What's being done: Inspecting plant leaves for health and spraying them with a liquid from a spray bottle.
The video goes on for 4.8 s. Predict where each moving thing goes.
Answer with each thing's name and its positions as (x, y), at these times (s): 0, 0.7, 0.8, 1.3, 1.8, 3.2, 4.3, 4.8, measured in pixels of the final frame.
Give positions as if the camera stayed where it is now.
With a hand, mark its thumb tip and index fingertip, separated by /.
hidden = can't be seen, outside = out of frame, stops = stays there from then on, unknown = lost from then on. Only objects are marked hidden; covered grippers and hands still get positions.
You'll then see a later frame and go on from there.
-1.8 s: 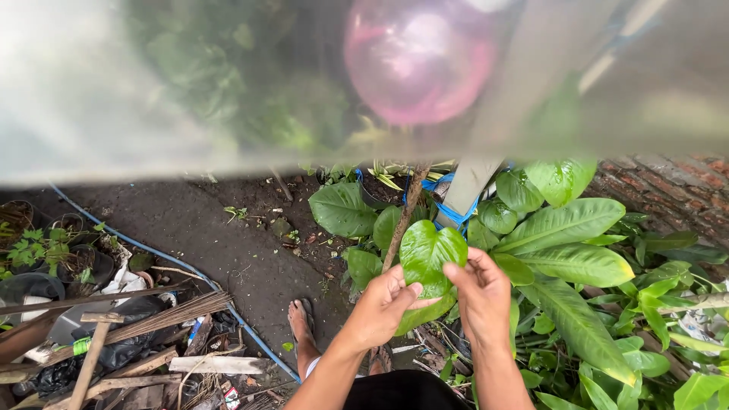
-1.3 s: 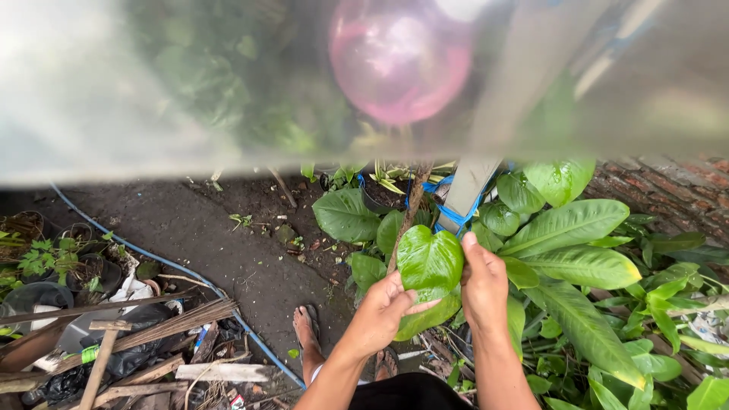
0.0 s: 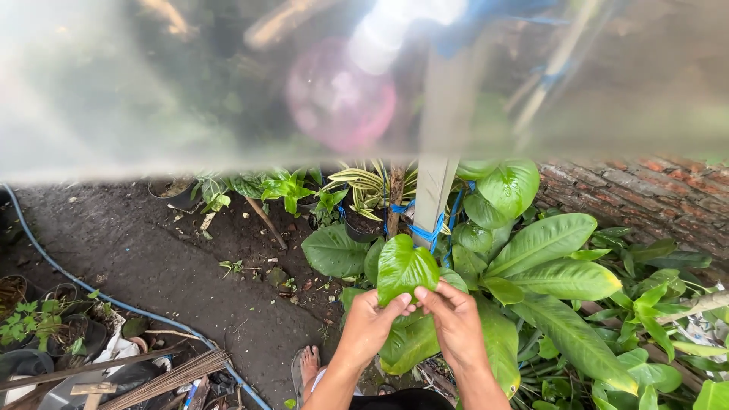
left hand: (408, 298)/(415, 297) (393, 309)/(396, 300) (400, 309)/(403, 300) (406, 312)/(402, 319) (400, 310)/(394, 316) (398, 308)/(393, 307) (394, 308)/(389, 306) (391, 309)/(387, 301)

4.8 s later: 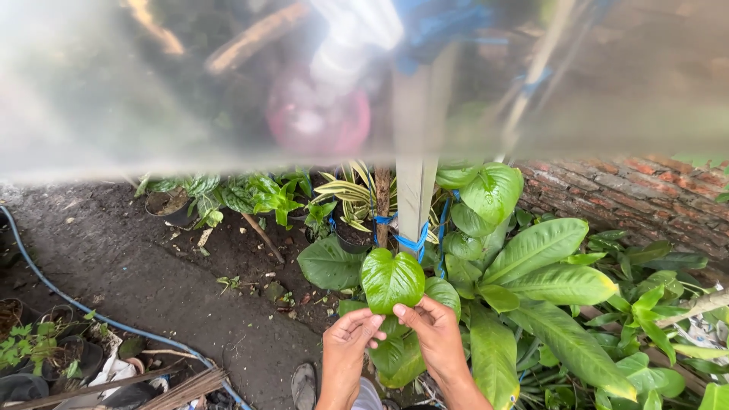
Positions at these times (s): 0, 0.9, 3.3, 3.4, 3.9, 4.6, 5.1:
left hand: (380, 319)/(377, 312) (381, 325)/(384, 320) (344, 389)/(352, 396) (353, 355)/(362, 362) (388, 317)/(381, 310) (395, 316)/(393, 324) (403, 322)/(391, 299)
right hand: (396, 309)/(396, 310) (394, 316)/(393, 314) (400, 305)/(403, 315) (399, 311)/(407, 319) (394, 313)/(402, 325) (402, 305)/(408, 324) (416, 270)/(418, 276)

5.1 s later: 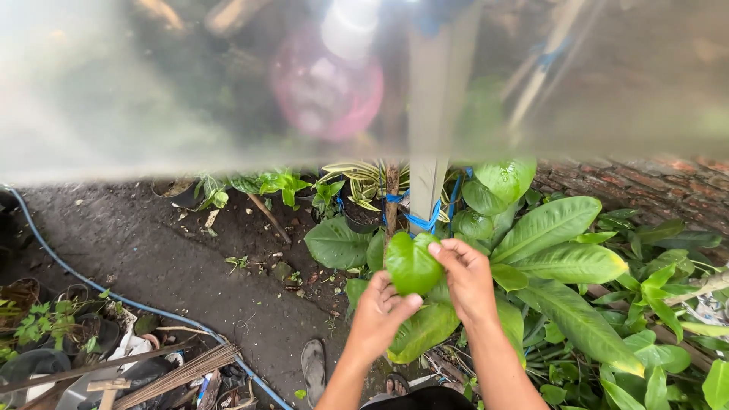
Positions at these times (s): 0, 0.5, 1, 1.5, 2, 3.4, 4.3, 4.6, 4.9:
bright green heart-shaped leaf: (413, 263) (400, 262) (392, 255) stops
small glossy green leaf: (411, 305) (411, 305) (411, 305) (410, 306) (407, 304) (427, 311) (427, 316) (430, 317) (414, 303)
left hand: (419, 298)/(406, 276) (399, 284)/(407, 287) (405, 300)/(397, 279) (391, 303)/(411, 297) (391, 311)/(391, 289) (417, 294)/(420, 292) (433, 325)/(406, 331) (435, 341)/(426, 339) (421, 296)/(405, 291)
right hand: (432, 248)/(433, 253) (422, 284)/(423, 248) (417, 296)/(415, 284) (406, 329)/(393, 300) (421, 312)/(414, 279) (423, 289)/(419, 293) stops

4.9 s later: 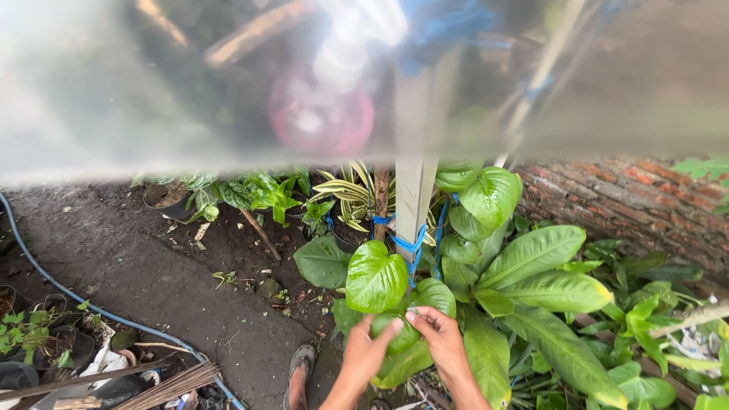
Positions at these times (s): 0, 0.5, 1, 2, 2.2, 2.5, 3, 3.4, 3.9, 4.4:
small glossy green leaf: (395, 329) (405, 328) (402, 320) (374, 326) stops
dark green heart-shaped leaf: (469, 221) (469, 221) (469, 221) (469, 221) (466, 222) (459, 223) (452, 229) (460, 230) (460, 232) (447, 229)
left hand: (404, 321)/(388, 316) (410, 329)/(407, 325) (405, 336)/(386, 352) (479, 307)/(487, 277) (478, 239)/(469, 221) (453, 222)/(455, 214) (451, 255)/(455, 233) (446, 253)/(446, 232) (453, 228)/(452, 221) (442, 219)/(446, 219)
right hand: (409, 317)/(407, 315) (412, 314)/(412, 320) (413, 323)/(422, 339) (480, 186)/(519, 135) (454, 162)/(473, 122) (472, 217)/(483, 218) (461, 249)/(455, 199) (486, 211)/(489, 215) (462, 210)/(466, 214) (452, 201)/(457, 217)

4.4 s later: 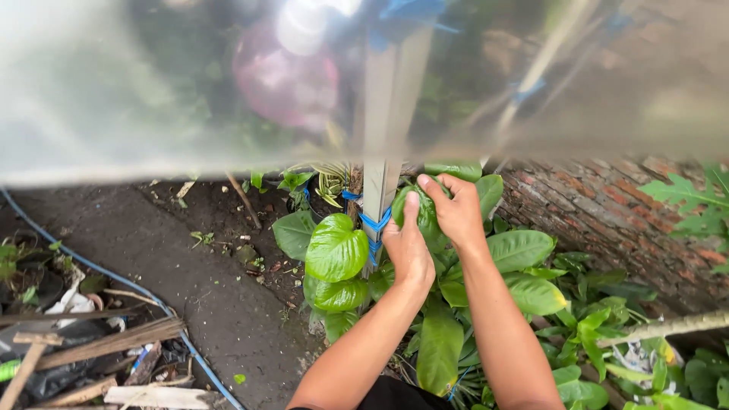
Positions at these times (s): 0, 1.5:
left hand: (412, 196)/(417, 197) (428, 236)/(420, 228)
right hand: (424, 181)/(426, 197) (425, 205)/(432, 220)

